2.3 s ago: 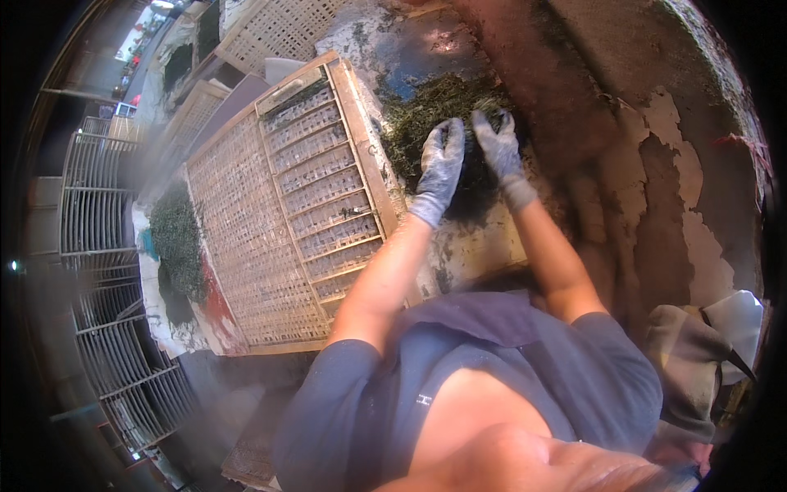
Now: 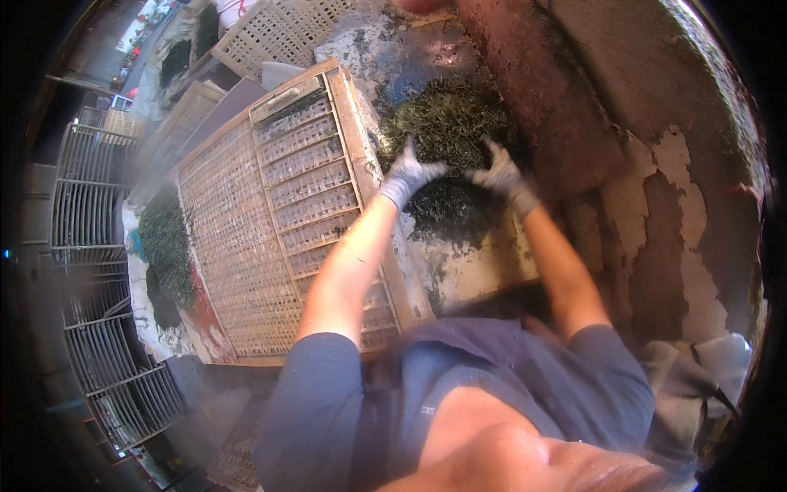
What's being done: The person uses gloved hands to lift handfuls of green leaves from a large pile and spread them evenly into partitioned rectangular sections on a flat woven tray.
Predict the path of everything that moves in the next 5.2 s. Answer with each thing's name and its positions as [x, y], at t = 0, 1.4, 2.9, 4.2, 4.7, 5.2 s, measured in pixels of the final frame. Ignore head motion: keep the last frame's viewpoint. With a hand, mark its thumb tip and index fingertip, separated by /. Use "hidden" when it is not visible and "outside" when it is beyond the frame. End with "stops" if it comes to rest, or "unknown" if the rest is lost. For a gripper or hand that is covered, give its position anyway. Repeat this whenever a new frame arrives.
pile of long green seaweed strands: [450, 141] [454, 145] [464, 170] [466, 162] [462, 162] [447, 140]
left hand: [414, 173]/[415, 135] [438, 121]/[418, 87] [440, 120]/[436, 99] [426, 119]/[426, 96] [441, 92]/[412, 51] [442, 184]/[436, 168]
right hand: [468, 176]/[483, 135] [476, 76]/[472, 49] [488, 125]/[491, 107] [503, 99]/[501, 93] [488, 123]/[490, 74] [467, 183]/[470, 157]

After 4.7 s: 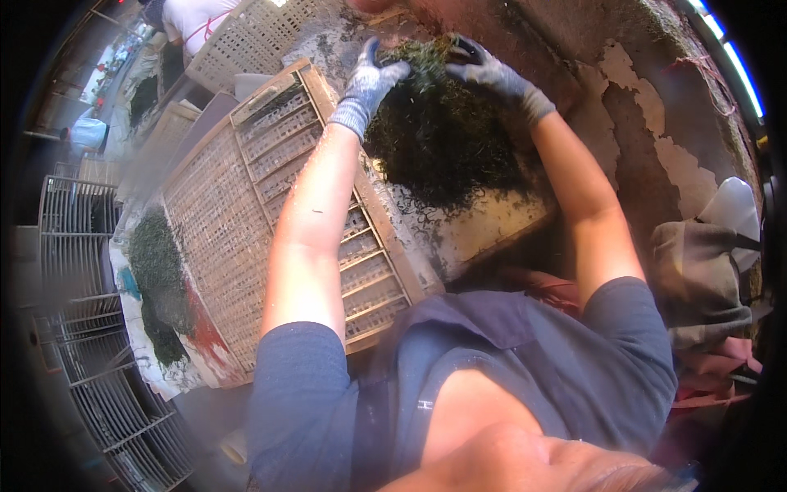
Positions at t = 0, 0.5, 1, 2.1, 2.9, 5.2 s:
pile of long green seaweed strands: [438, 123] [422, 121] [447, 125] [441, 123] [421, 119] [446, 116]
left hand: [409, 64]/[379, 37] [423, 159]/[415, 146] [427, 103]/[417, 85] [398, 125]/[391, 127] [441, 144]/[440, 136] [385, 102]/[378, 81]
right hand: [455, 82]/[449, 44] [446, 154]/[444, 131] [461, 103]/[448, 96] [466, 68]/[467, 62] [455, 127]/[452, 125] [464, 58]/[452, 47]

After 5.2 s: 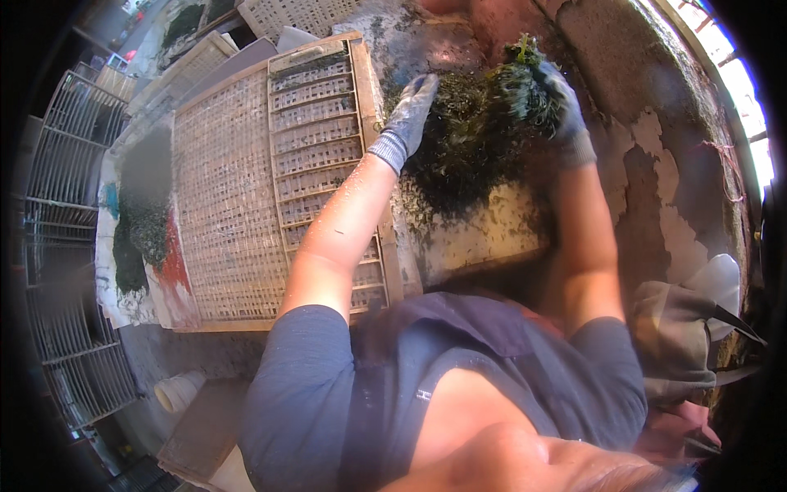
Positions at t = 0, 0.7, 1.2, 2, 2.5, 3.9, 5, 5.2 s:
pile of long green seaweed strands: [472, 129] [437, 120] [476, 94] [453, 135] stops
bunch of long green seaweed strands: hidden hidden hidden hidden [471, 139] hidden outside [479, 2]
left hand: [425, 96]/[426, 75] [431, 147]/[420, 148] [461, 68]/[469, 36] [418, 136]/[408, 112] [383, 212]/[380, 182] [541, 43]/outside [475, 102]/[477, 77] [458, 181]/[452, 152]
right hand: [514, 81]/[506, 67] [467, 148]/[483, 123] [521, 38]/[507, 12] [502, 101]/[501, 86] [467, 139]/[468, 127] unknown

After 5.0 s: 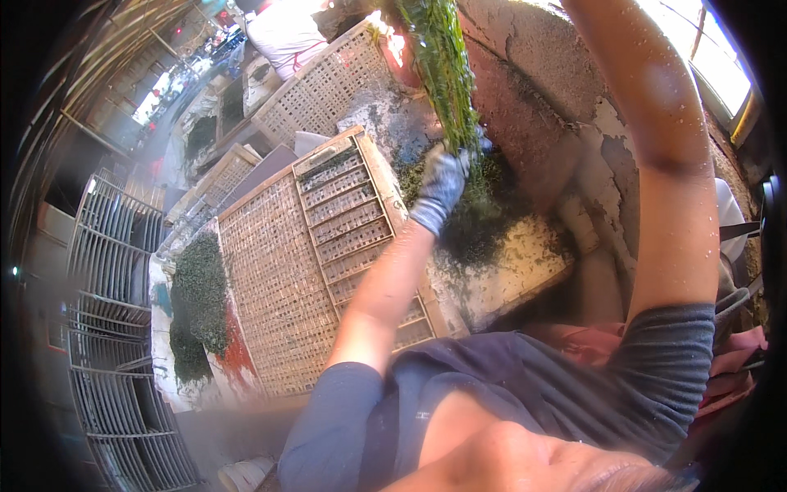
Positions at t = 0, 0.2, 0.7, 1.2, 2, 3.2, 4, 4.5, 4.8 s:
bunch of long green seaweed strands: [443, 68] [437, 76] [420, 102] [428, 222] [403, 138] [439, 80] [407, 246] [341, 169] [338, 179]
left hand: [464, 160]/[461, 139] [476, 231]/[465, 208] [399, 144]/[436, 126] [439, 185]/[454, 180] [372, 56]/[394, 53] outside [354, 262]/[367, 269] [283, 184]/[280, 178] [332, 188]/[320, 177]

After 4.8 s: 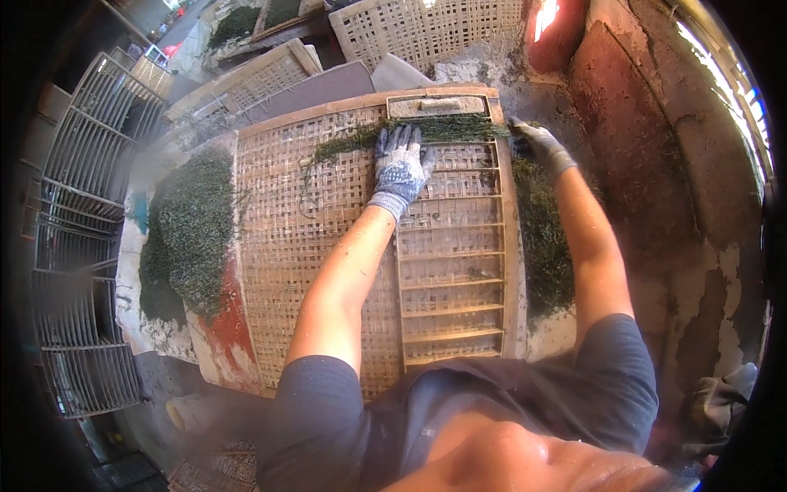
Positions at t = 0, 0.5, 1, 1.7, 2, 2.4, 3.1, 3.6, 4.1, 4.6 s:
bunch of long green seaweed strands: [412, 129] [413, 121] [409, 125] [409, 125] [409, 125] [408, 130] [401, 133] [416, 128] [405, 133] [366, 138]
handful of chopped green seaweed: hidden hidden [197, 265] [161, 270] [219, 196] [442, 126] [443, 127] [450, 125] [432, 130] hidden
left hand: [431, 151]/[418, 128] [395, 163]/[382, 141] [221, 255]/[194, 253] [161, 256]/[156, 256] [212, 187]/[209, 180] [418, 126]/[413, 110] [432, 155]/[433, 127] [427, 149]/[428, 123] [483, 150]/[484, 128] [497, 155]/[493, 134]
right hand: [515, 120]/[513, 134] [418, 140]/[423, 122] [437, 146]/[436, 129] [432, 148]/[430, 129] [405, 162]/[405, 138] [483, 125]/[483, 112] [477, 127]/[471, 112] [447, 163]/[446, 136] [504, 143]/[500, 113] [392, 138]/[383, 131]

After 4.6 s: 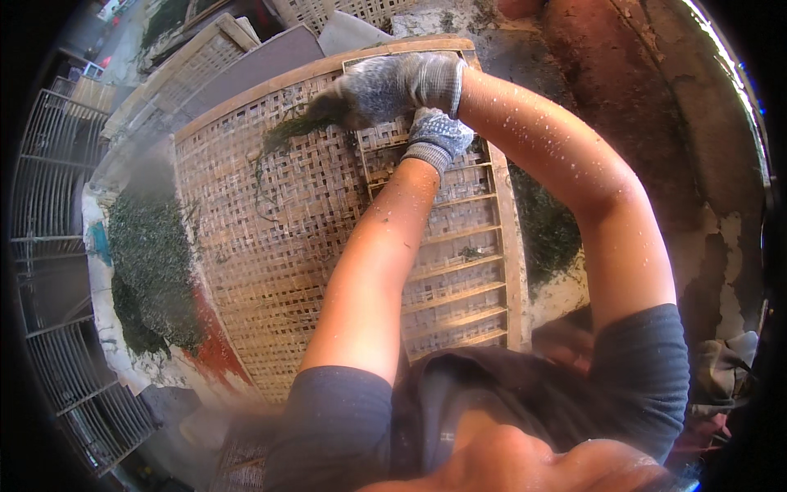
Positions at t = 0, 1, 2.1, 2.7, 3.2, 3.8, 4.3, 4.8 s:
bunch of long green seaweed strands: [322, 113] [340, 113] [408, 89] [404, 91] [417, 92] [413, 100] [413, 92] [416, 92]
left hand: [478, 116]/[470, 92] [429, 145]/[430, 123] [409, 117]/[400, 103] [416, 124]/[408, 108] [406, 133]/[410, 117] [422, 121]/[412, 99] [403, 117]/[394, 85] [393, 112]/[382, 79]
right hand: [356, 112]/[343, 104] [387, 85]/[369, 89] [450, 93]/[425, 78] [416, 103]/[403, 86] [469, 113]/[452, 110] [393, 82]/[384, 76] [451, 99]/[434, 83] [411, 70]/[406, 54]

